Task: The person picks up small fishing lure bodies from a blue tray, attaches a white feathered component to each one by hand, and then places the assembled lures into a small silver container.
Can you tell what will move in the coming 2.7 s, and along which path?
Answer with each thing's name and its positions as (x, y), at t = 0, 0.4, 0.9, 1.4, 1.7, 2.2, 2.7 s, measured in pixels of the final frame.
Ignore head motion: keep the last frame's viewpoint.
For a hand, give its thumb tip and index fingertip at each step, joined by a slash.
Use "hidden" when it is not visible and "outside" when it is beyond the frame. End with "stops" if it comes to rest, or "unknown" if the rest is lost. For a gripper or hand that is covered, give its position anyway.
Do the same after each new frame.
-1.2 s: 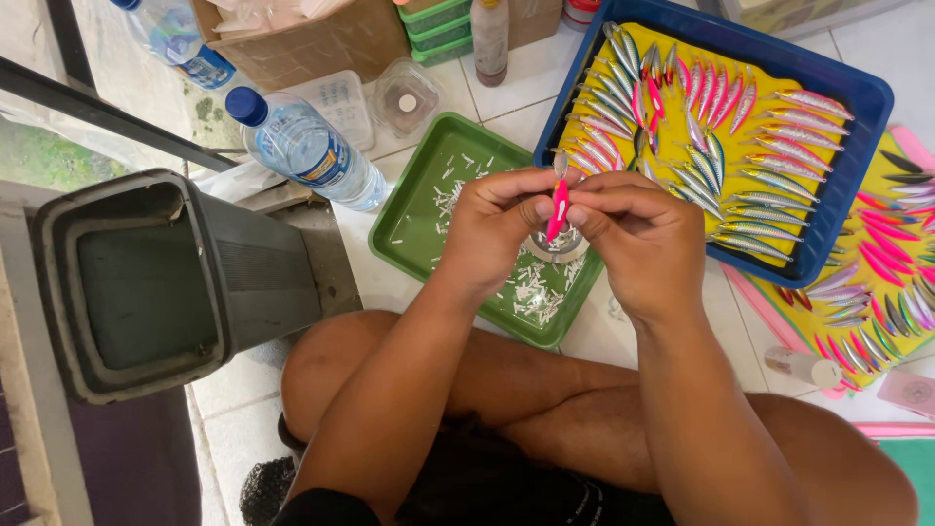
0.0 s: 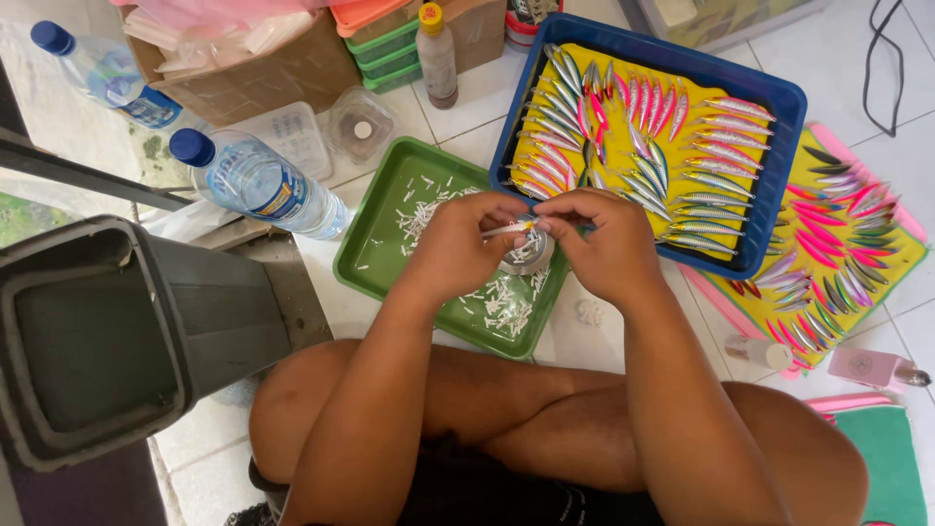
pink and silver fishing lure: (514, 228) (526, 224) (532, 249) (628, 123) (614, 143) (613, 122) (613, 122)
left hand: (523, 239)/(524, 210) (511, 225)/(529, 222) (516, 242)/(528, 225) (514, 261)/(506, 229) stops
right hand: (541, 219)/(537, 209) (541, 211)/(540, 201) (552, 244)/(548, 238) (642, 139)/(644, 131) (623, 148)/(623, 146) (620, 98)/(627, 89) (637, 98)/(637, 90)

